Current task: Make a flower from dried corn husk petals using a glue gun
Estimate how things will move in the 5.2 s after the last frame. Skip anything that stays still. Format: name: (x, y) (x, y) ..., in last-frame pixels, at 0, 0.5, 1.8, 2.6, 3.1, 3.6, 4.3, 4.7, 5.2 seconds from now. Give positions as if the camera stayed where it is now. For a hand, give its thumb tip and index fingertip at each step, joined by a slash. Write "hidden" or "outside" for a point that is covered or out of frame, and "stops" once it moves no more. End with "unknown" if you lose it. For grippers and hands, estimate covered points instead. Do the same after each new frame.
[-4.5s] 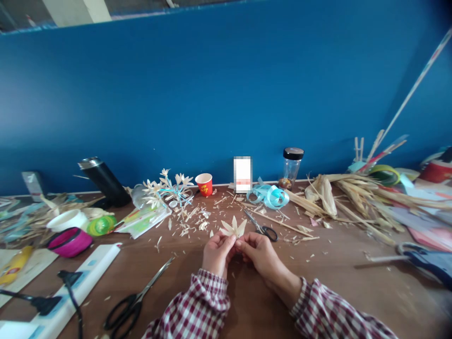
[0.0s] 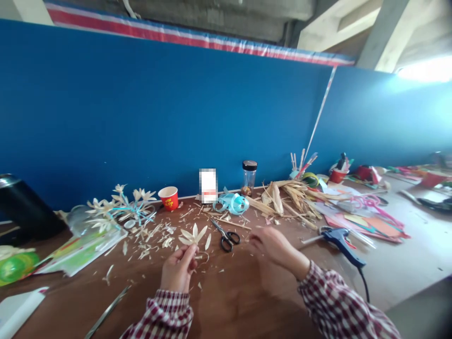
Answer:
single corn husk petal: (208, 242) (207, 243) (192, 251) (199, 246) (200, 246) (198, 248) hidden hidden hidden
left hand: (196, 244)/(195, 247) (188, 244)/(189, 245) (195, 245)/(195, 251) (197, 245)/(197, 252) (198, 245)/(197, 251) (196, 245)/(196, 251) (200, 245)/(198, 252) (201, 246)/(201, 252) (202, 248)/(202, 253)
right hand: (254, 240)/(252, 244) (212, 238)/(214, 236) (201, 250)/(206, 249) (208, 249)/(207, 242) (201, 253)/(204, 242) (199, 258)/(199, 254) (202, 249)/(203, 250) (207, 241)/(208, 241) (204, 244)/(206, 246)

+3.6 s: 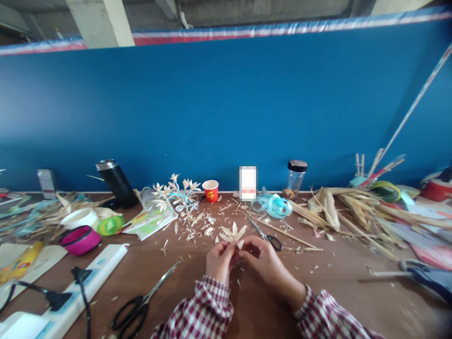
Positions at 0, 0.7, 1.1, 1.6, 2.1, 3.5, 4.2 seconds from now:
single corn husk petal: (241, 244) hidden hidden hidden hidden hidden (251, 244)
left hand: (238, 240)/(237, 246) (241, 242)/(238, 247) (242, 243)/(240, 248) (243, 245)/(242, 250) (244, 247)/(242, 249) (242, 244)/(240, 249) (236, 240)/(234, 243)
right hand: (240, 255)/(240, 250) (243, 246)/(244, 247) (249, 239)/(249, 239) (246, 242)/(247, 244) (246, 241)/(247, 244) (247, 240)/(248, 242) (253, 237)/(253, 238)

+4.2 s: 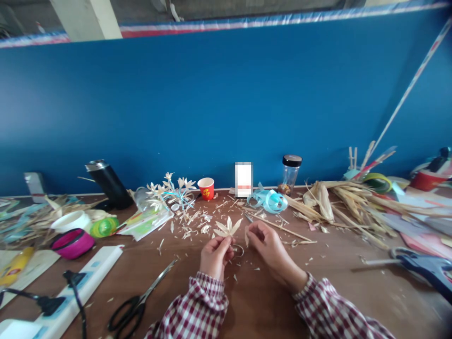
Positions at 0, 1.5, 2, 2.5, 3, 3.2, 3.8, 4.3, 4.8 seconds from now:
single corn husk petal: (246, 239) (224, 244) (224, 239) (225, 242) (227, 243) (227, 244) (231, 247) (230, 241) (232, 244)
left hand: (232, 237)/(230, 239) (233, 243)/(233, 247) (235, 241)/(234, 246) (236, 242)/(237, 250) (236, 244)/(236, 248) (236, 245)/(237, 246) (236, 248)/(239, 247) (236, 240)/(236, 241) (239, 244)/(238, 243)
right hand: (249, 233)/(249, 234) (237, 247)/(231, 246) (236, 243)/(233, 242) (239, 244)/(235, 246) (239, 247)/(233, 246) (239, 247)/(233, 247) (238, 247)/(234, 250) (239, 242)/(235, 241) (241, 242)/(240, 244)

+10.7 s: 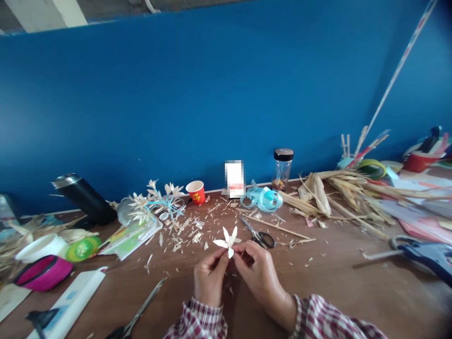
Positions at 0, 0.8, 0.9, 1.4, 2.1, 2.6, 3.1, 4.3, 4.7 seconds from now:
single corn husk petal: (230, 252) (224, 253) (224, 253) (223, 255) (225, 251) (221, 250) (227, 255) (220, 249) (223, 252)

